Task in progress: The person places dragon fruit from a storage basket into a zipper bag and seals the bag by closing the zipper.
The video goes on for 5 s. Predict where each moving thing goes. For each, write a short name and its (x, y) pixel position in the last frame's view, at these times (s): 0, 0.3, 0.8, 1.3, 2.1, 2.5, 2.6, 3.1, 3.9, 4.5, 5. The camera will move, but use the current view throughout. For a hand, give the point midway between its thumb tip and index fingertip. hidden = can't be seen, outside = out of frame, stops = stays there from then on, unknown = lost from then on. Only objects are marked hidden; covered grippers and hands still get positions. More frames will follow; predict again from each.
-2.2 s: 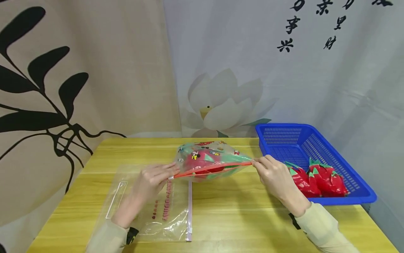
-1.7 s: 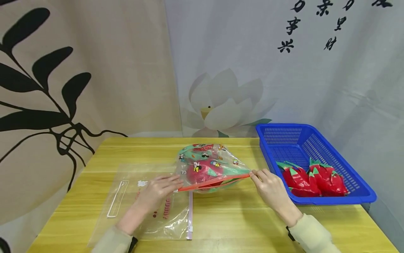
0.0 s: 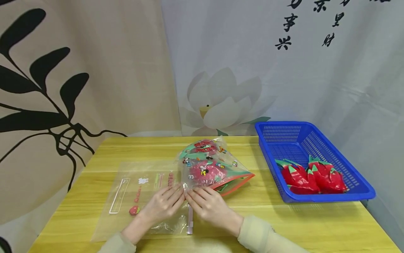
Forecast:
right hand: (184, 196) (183, 196) (190, 198) (202, 194) (205, 192) (207, 193) (208, 192) (212, 190) (214, 189) (213, 188) (207, 191)

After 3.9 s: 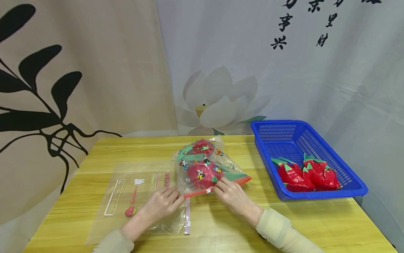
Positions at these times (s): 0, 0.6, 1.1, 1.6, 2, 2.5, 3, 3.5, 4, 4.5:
clear pink-zipper bag: (143, 198) (143, 198) (143, 198) (143, 198) (143, 198) (143, 198) (143, 198) (143, 198) (150, 188) (152, 187)
left hand: (178, 195) (177, 196) (176, 196) (174, 196) (169, 196) (168, 195) (170, 194) (182, 177) (194, 176) (201, 175)
right hand: (211, 188) (210, 188) (204, 191) (209, 190) (219, 188) (234, 185) (245, 181) (258, 161) (262, 161) (262, 161)

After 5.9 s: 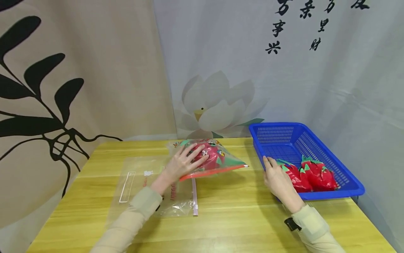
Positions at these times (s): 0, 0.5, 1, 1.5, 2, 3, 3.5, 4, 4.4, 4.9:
red-zipper cartoon bag with dragon fruits: (203, 157) (184, 150) (159, 156) (136, 160) (129, 163) stops
clear pink-zipper bag: (154, 186) (147, 191) (133, 200) (116, 198) (114, 199) (105, 200) (98, 201) (115, 186) (132, 167) (189, 156)
left hand: (197, 156) (176, 150) (143, 162) (112, 168) (95, 171) (147, 186) (134, 174) (114, 155) (108, 138) (159, 176)

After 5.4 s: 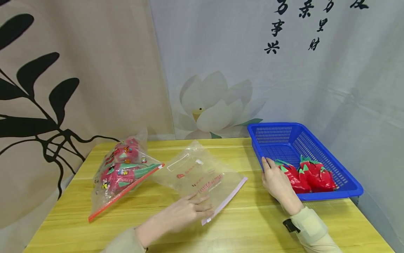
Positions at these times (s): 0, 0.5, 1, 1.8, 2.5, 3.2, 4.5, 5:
clear pink-zipper bag: (199, 179) (205, 174) (205, 173) (209, 161) (215, 162) (212, 164) (222, 160) (218, 159)
left hand: (201, 213) (193, 209) (195, 200) (191, 169) (193, 160) (195, 154) (201, 157) (197, 155)
right hand: (259, 164) (259, 164) (258, 164) (250, 162) (220, 176) (217, 189) (289, 157) (305, 172)

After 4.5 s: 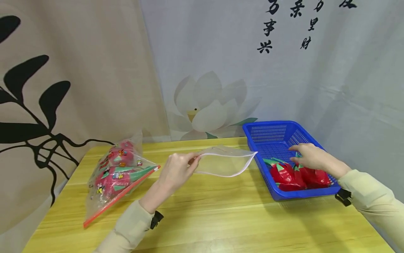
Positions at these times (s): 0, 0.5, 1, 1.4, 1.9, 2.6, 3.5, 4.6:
clear pink-zipper bag: (218, 160) (214, 159) (215, 160) (215, 160) (215, 160) (214, 159) (208, 157) (201, 152)
red dragon fruit: (314, 176) (312, 174) (311, 172) (310, 171) (312, 160) (289, 148) (243, 173) (231, 171)
left hand: (197, 158) (193, 156) (194, 158) (194, 157) (194, 158) (191, 155) (189, 152) (195, 166)
right hand: (284, 155) (300, 170) (300, 172) (301, 172) (305, 162) (282, 158) (244, 185) (231, 178)

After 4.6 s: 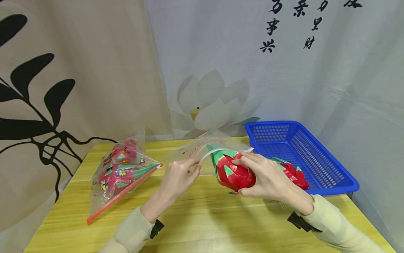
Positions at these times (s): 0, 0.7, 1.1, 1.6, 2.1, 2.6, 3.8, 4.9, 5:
clear pink-zipper bag: (203, 150) (201, 152) (203, 152) (204, 150) (203, 154) (199, 156) (193, 151) (199, 159) (199, 159)
red dragon fruit: (233, 169) (230, 166) (221, 171) (217, 170) (215, 175) (213, 173) (212, 167) (216, 162) (214, 162)
left hand: (197, 164) (201, 167) (200, 161) (195, 159) (193, 156) (197, 158) (193, 155) (193, 164) (193, 163)
right hand: (233, 177) (227, 168) (219, 183) (215, 184) (217, 188) (215, 187) (209, 175) (212, 162) (211, 163)

